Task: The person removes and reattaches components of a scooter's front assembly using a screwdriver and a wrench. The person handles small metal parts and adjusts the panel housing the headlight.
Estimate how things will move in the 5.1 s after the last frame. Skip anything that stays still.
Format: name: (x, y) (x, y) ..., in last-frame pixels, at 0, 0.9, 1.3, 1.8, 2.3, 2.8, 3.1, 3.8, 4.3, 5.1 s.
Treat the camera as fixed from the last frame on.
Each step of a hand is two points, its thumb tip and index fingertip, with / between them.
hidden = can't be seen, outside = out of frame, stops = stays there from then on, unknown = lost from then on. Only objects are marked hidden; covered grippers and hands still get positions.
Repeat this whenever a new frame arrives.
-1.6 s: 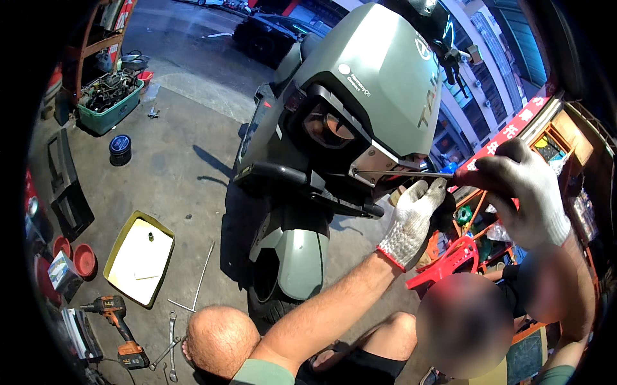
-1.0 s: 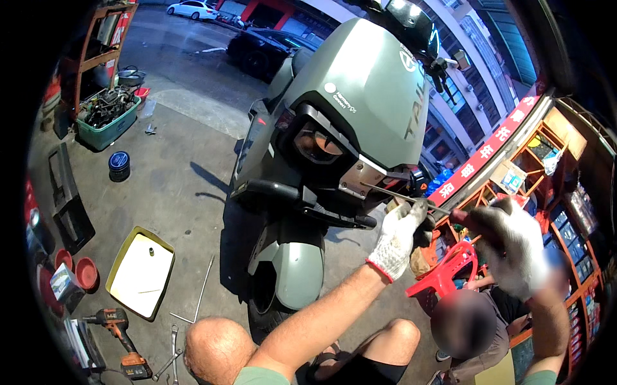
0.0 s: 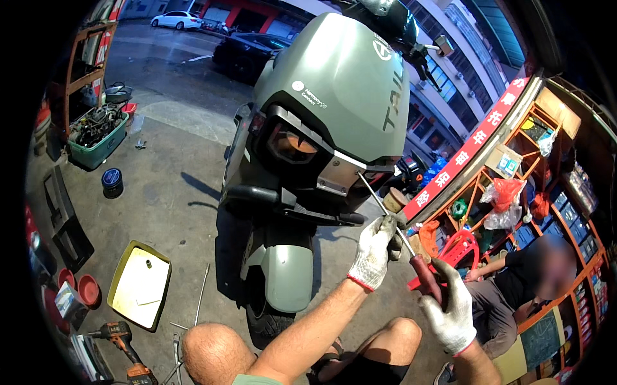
long red-handled screwdriver: (406, 243) (401, 245) (405, 248) (408, 237) (420, 189) (422, 201) (416, 212) (408, 222) (400, 231) (372, 243)
left hand: (391, 217)/(402, 226) (387, 218)/(398, 226) (387, 226)/(397, 234) (387, 218)/(397, 224) (380, 187)/(387, 194) (380, 191)/(388, 196) (374, 183)/(384, 185) (371, 190)/(384, 195) (368, 197)/(381, 201) (352, 198)/(365, 204)
right hand: (426, 299)/(437, 266) (420, 297)/(426, 272) (434, 295)/(441, 269) (446, 285)/(454, 255) (473, 200)/(462, 176) (471, 224)/(465, 196) (465, 267)/(461, 228) (444, 287)/(452, 249) (430, 298)/(442, 260) (375, 315)/(397, 275)

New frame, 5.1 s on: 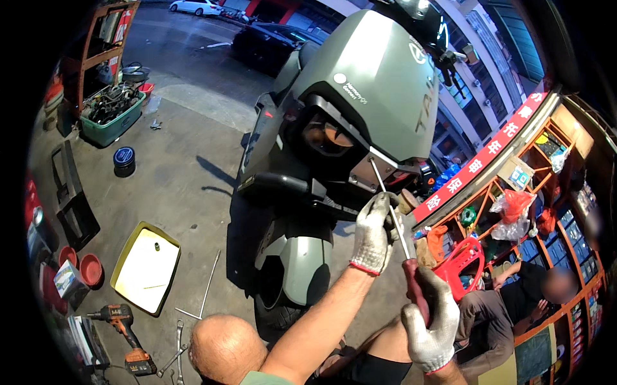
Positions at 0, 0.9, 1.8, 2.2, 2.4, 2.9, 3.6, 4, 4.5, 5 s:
long red-handled screwdriver: (402, 241) (248, 313) (246, 350) (246, 350) (246, 350) (246, 350) (246, 350) (246, 350) (246, 350) hidden
left hand: (383, 195)/(394, 202) (240, 174)/(234, 159) (219, 310)/(223, 311) (194, 314)/(198, 313) (185, 307)/(187, 303) (144, 287)/(141, 279) (204, 325)/(200, 325) (253, 344)/(253, 342) (300, 368)/(299, 364) (317, 365)/(316, 358)
right hand: (401, 311)/(424, 273) (265, 343)/(264, 331) (210, 309)/(204, 309) (202, 323)/(195, 316) (194, 330)/(184, 314) (250, 340)/(246, 337) (228, 343)/(224, 336) (232, 339)/(231, 344) (268, 337)/(267, 340) (292, 331)/(289, 333)

